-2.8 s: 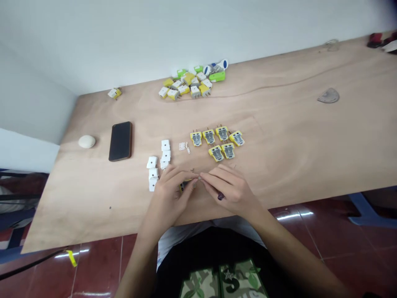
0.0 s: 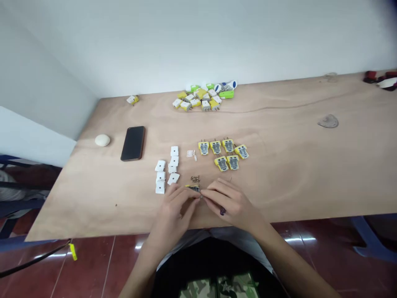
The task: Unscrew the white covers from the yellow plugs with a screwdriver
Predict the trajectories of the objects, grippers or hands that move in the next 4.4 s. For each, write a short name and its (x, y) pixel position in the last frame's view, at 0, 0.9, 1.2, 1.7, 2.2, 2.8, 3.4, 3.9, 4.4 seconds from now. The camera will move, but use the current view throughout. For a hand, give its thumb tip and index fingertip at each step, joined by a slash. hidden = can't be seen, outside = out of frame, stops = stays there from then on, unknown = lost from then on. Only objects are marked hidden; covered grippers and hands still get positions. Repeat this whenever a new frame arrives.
screwdriver with red and purple handle: (220, 209) (215, 209) (212, 211) (209, 215) (209, 212) (208, 213) (211, 216) stops
yellow plug: (193, 190) (193, 199) (191, 202) (192, 197) (193, 196) stops
left hand: (195, 198)/(201, 200) (187, 197)/(194, 194) (185, 204)/(193, 197) (190, 204)/(193, 196) (189, 204)/(194, 197) (188, 205)/(195, 202) (191, 204)/(195, 206) (190, 204)/(195, 205) (191, 204)/(195, 202)
right hand: (208, 196)/(199, 197) (204, 198)/(196, 198) (199, 201)/(194, 203) (200, 203)/(195, 208) (202, 204)/(198, 210) (200, 203)/(195, 208) stops

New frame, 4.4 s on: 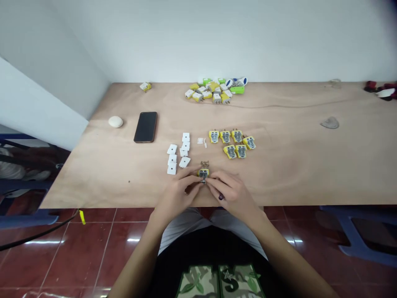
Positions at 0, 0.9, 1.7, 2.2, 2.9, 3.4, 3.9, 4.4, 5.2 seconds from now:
screwdriver with red and purple handle: (220, 195) (245, 173) (224, 166) (220, 170) hidden hidden (222, 169) (219, 174) hidden
right hand: (213, 183)/(205, 184) (260, 159)/(240, 183) (235, 150)/(222, 177) (220, 157)/(210, 175) (213, 168)/(197, 165) (207, 175)/(201, 183) (213, 170)/(204, 170) (210, 174)/(201, 175) (219, 172)/(212, 187)

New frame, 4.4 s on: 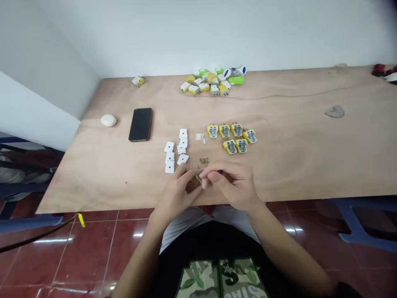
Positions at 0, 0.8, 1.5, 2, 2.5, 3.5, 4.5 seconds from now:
screwdriver with red and purple handle: (219, 173) hidden hidden hidden hidden (232, 181) (235, 185)
yellow plug: (199, 178) (203, 179) (204, 179) stops
left hand: (201, 184)/(204, 174) (201, 185)/(207, 175) (203, 184)/(202, 188) (202, 186)/(207, 179) (208, 187)/(207, 179) (209, 188)/(209, 176) (207, 188)/(212, 175)
right hand: (209, 174)/(199, 175) (219, 172)/(211, 187) (207, 183)/(206, 203) (218, 179)/(221, 190) (227, 186)/(227, 199) (234, 173)/(238, 184) (225, 191)/(214, 176)

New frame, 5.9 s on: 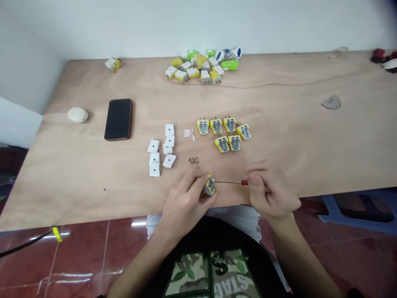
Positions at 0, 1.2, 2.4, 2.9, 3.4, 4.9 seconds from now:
screwdriver with red and purple handle: (244, 182) (241, 186) (240, 183) (248, 176) (206, 145) hidden
yellow plug: (209, 186) (203, 184) (207, 186) (191, 189) (181, 197) (186, 190)
white plug cover: (169, 161) (169, 161) (169, 161) (169, 161) (169, 161) (188, 187)
left hand: (213, 188)/(213, 180) (208, 189)/(210, 176) (211, 189)/(214, 177) (191, 194)/(189, 181) (180, 202)/(180, 190) (190, 195)/(188, 180)
right hand: (247, 177)/(241, 184) (237, 189)/(241, 190) (233, 182)/(250, 196) (232, 178)/(238, 186) (178, 167)/(168, 162) (197, 192)/(185, 188)

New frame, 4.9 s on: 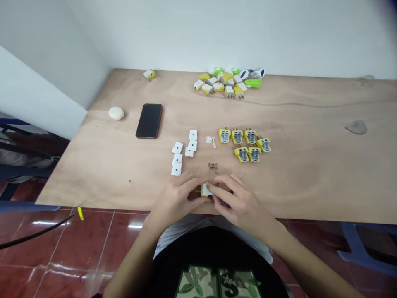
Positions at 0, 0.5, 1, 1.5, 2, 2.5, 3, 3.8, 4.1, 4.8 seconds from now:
screwdriver with red and purple handle: hidden (257, 208) (230, 182) (223, 185) (225, 178) (225, 189) (228, 183) stops
left hand: (210, 197)/(209, 182) (207, 196)/(208, 198) (208, 197)/(208, 198) (208, 197)/(209, 198) (208, 197)/(208, 199) (209, 197)/(209, 197) (208, 198)/(208, 199) (209, 197)/(208, 194) (211, 197)/(209, 190) (209, 198)/(213, 184)
right hand: (217, 195)/(206, 189) (235, 198)/(227, 201) (241, 170)/(226, 189) (235, 179)/(209, 189) (234, 176)/(211, 174) (232, 186)/(210, 186) (238, 181)/(209, 170) (235, 186)/(209, 175) (226, 190)/(213, 190) (236, 181)/(211, 181)

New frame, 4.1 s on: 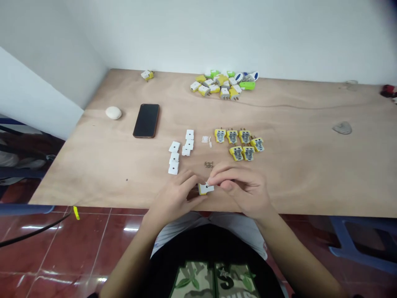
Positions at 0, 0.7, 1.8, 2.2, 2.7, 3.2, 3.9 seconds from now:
screwdriver with red and purple handle: (224, 180) (223, 179) (225, 200) (226, 208) (275, 185) (281, 186) (276, 185)
yellow plug: (205, 190) (205, 190) (202, 194) (202, 194) (222, 187) (231, 165) (221, 141)
white plug cover: (207, 188) (206, 189) (204, 192) (204, 192) (225, 191) (231, 168) (222, 140)
left hand: (207, 195)/(205, 187) (205, 196)/(209, 182) (208, 197)/(204, 191) (207, 195)/(205, 189) (218, 192)/(226, 190) (231, 169)/(236, 169) (226, 155)/(238, 150)
right hand: (220, 185)/(208, 186) (230, 176)/(206, 176) (216, 209)/(208, 211) (218, 210)/(205, 210) (292, 164)/(267, 177) (288, 157)/(269, 172) (279, 158)/(262, 175)

